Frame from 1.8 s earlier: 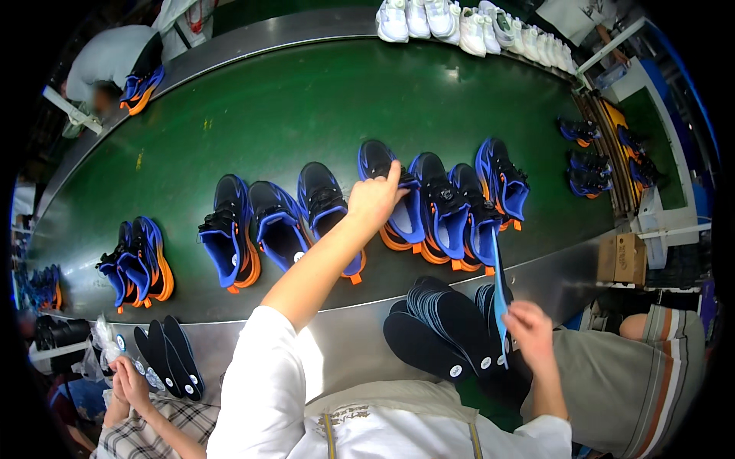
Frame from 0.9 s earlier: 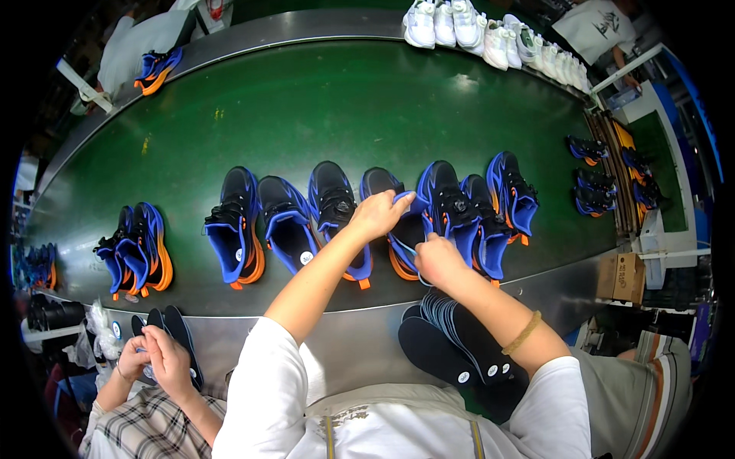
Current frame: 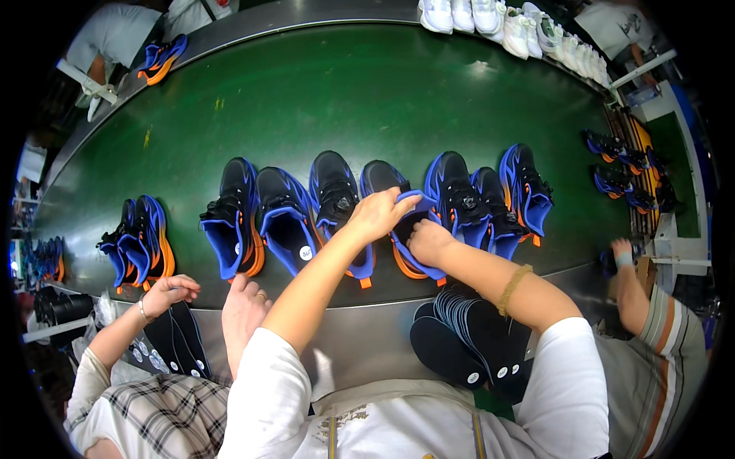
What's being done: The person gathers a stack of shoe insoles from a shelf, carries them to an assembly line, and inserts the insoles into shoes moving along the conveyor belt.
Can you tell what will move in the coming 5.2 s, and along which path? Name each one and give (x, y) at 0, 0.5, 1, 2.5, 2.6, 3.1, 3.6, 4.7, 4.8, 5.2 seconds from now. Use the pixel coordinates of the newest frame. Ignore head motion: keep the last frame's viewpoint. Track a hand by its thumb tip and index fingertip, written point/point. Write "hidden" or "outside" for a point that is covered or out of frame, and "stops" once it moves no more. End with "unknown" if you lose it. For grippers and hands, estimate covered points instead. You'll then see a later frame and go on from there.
black, blue and orange sneaker: (400, 220) (397, 219) (385, 213) stops
black, blue and orange sneaker: (456, 201) (456, 201) (456, 201) (457, 219) (452, 216) (448, 216) (451, 216) (444, 218) stops
black insole with blue underside: hidden hidden (504, 334) (477, 231) (475, 226) (470, 229) (471, 237) (451, 222) (452, 229) (458, 231)
left hand: (418, 199)/(394, 204) (407, 214)/(401, 196) (453, 212)/(451, 189) (473, 181)/(453, 188) (474, 180)/(454, 186) (467, 180)/(446, 189) (468, 187)/(448, 188) (448, 185)/(426, 176) (447, 187)/(434, 170) (447, 219)/(445, 206)
right hand: (413, 250)/(416, 247) (424, 286)/(426, 275) (495, 287)/(501, 265) (496, 249)/(500, 245) (476, 230)/(480, 227) (473, 243)/(480, 239) (479, 235)/(480, 235) (454, 252)/(456, 245) (456, 265)/(463, 259) (474, 283)/(474, 273)

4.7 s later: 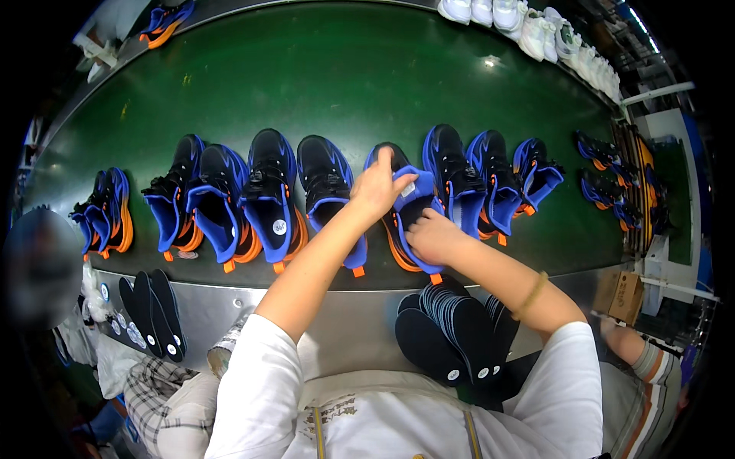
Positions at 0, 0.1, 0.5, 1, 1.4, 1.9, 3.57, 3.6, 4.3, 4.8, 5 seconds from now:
black, blue and orange sneaker: (408, 212) (403, 210) (404, 211) (389, 204) stops
black, blue and orange sneaker: (455, 181) (455, 181) (455, 181) (455, 181) (455, 181) (455, 181) (463, 208) (463, 207) (461, 205) stops
black, blue and orange sneaker: (495, 184) (495, 184) (495, 184) (495, 184) (504, 157) (516, 185) stops
black, blue and orange sneaker: (536, 173) (536, 173) (536, 173) (536, 173) (536, 174) (545, 196) stops
black insole with blue underside: (413, 218) (412, 227) (405, 232) stops
black insole with blue underside: hidden hidden hidden hidden hidden hidden (480, 220) (478, 218) (469, 211) (462, 213) (463, 215)
left hand: (412, 176)/(390, 163) (411, 178)/(399, 158) (408, 215)/(406, 200) (390, 156)/(384, 169) (412, 183)/(412, 196) (469, 186)/(462, 187) (480, 187)/(459, 185) (481, 185)/(459, 186) (468, 180)/(450, 181) (473, 190)/(449, 194) (475, 190)/(451, 195)
right hand: (414, 251)/(419, 243) (414, 266)/(425, 260) (431, 290)/(432, 279) (475, 251)/(479, 235) (487, 192)/(495, 184) (515, 300)/(528, 277) (474, 226)/(485, 216) (474, 232)/(485, 222) (459, 218)/(462, 211) (453, 224)/(459, 220) (455, 225)/(458, 220)

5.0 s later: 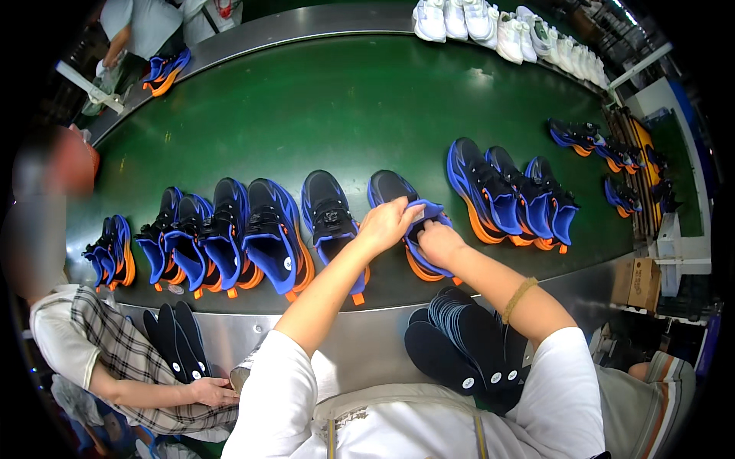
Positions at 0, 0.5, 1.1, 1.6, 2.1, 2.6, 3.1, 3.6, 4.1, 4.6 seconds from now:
black, blue and orange sneaker: (411, 225) (409, 226) (408, 220) (407, 219) (400, 234) (401, 217) (383, 220) stops
black, blue and orange sneaker: (480, 192) (480, 192) (480, 192) (480, 192) (480, 192) (480, 192) (480, 192) (480, 192) (477, 196) (461, 213)
black insole with blue underside: hidden hidden hidden hidden hidden hidden hidden (511, 341) (572, 218) (487, 224)
worn metal can: (246, 372) (246, 372) (246, 372) (246, 372) (246, 372) (246, 372) (273, 364) (409, 357) (418, 358) (418, 358)
left hand: (420, 206)/(400, 214) (424, 197)/(409, 212) (434, 217)/(419, 202) (410, 194)/(396, 186) (401, 254)/(397, 235) (243, 348)/(251, 349) (282, 366)/(262, 355) (431, 365)/(429, 345) (490, 178)/(468, 155) (482, 177)/(465, 182)
right hand: (416, 244)/(422, 238) (427, 248)/(415, 236) (395, 234)/(392, 224) (411, 279)/(424, 263) (428, 317)/(431, 311) (411, 271)/(414, 249) (462, 339)/(463, 322) (471, 391)/(486, 374) (562, 262)/(568, 254) (487, 238)/(489, 235)

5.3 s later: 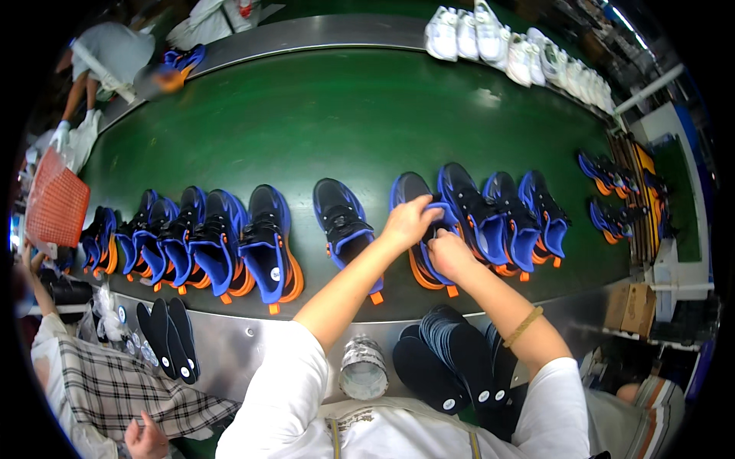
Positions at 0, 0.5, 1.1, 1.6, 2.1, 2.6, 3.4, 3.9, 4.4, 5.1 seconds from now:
black, blue and orange sneaker: (423, 232) (422, 240) (408, 229) (404, 248) (375, 231) (360, 223) stops
black, blue and orange sneaker: (470, 216) (470, 216) (470, 216) (470, 216) (470, 216) (437, 211) (421, 242) stops
black insole with blue underside: (432, 241) (427, 243) (419, 245) (367, 240) stops
black insole with blue underside: hidden hidden hidden hidden hidden hidden (441, 272) (433, 265) (425, 253) hidden
left hand: (440, 212)/(429, 197) (441, 220)/(436, 212) (424, 218)/(413, 198) (400, 257)/(405, 231) (406, 202)/(401, 177) (472, 217)/(485, 190) (430, 208)/(416, 213) (433, 219)/(420, 219) (429, 220)/(419, 219) (427, 224)/(419, 219)
right hand: (434, 250)/(434, 250) (446, 264)/(442, 252) (407, 281)/(415, 271) (421, 328)/(420, 321) (465, 360)/(470, 329) (462, 370)/(476, 345) (442, 265)/(448, 267) (435, 285)/(438, 282) (423, 261)/(426, 257) (426, 274)/(427, 269)

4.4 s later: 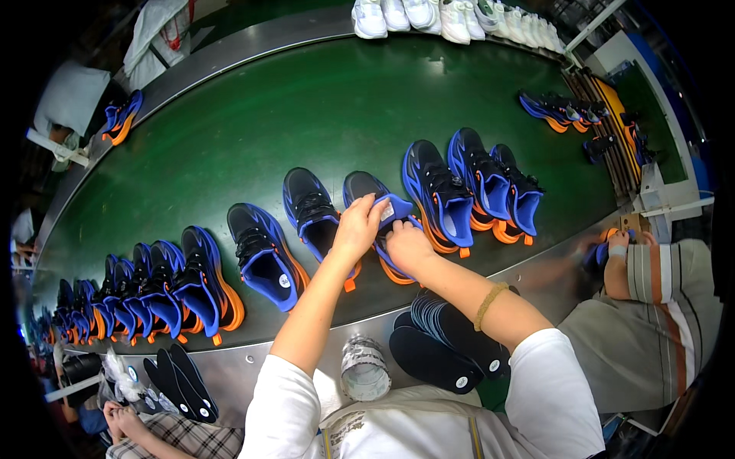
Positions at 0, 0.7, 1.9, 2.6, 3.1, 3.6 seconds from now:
black, blue and orange sneaker: (384, 226) (382, 231) (397, 214) stops
black, blue and orange sneaker: (438, 197) (438, 197) (438, 197) (439, 212) stops
black insole with blue underside: (390, 236) hidden (400, 223) stops
black insole with blue underside: hidden hidden (480, 322) (505, 244) (454, 218) (449, 219)
left hand: (384, 203)/(375, 205) (384, 208)/(375, 204) (371, 181)/(369, 167) (449, 183)/(437, 193) (452, 200)/(443, 183) (450, 193)/(436, 198)
right hand: (393, 244)/(396, 240) (399, 256)/(400, 251) (449, 380)/(458, 360) (519, 282)/(523, 277) (460, 235)/(463, 228) (452, 234)/(452, 233)

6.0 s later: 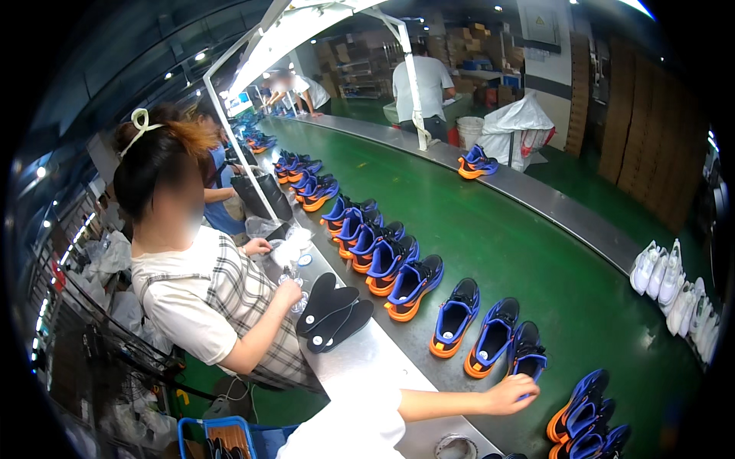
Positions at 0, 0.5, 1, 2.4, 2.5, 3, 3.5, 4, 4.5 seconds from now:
black, blue and orange sneaker: (578, 404) (579, 407) (566, 407) (552, 408) (550, 407) (550, 409) (552, 406) (561, 403) (563, 403)
left hand: (531, 401)/(535, 395) (585, 422)/(602, 403) (583, 404)/(593, 392) (569, 395)/(563, 395) (568, 396)/(562, 397) (568, 396)/(562, 395) (563, 404)/(567, 393) (565, 400)/(573, 389) (567, 377)/(578, 370)

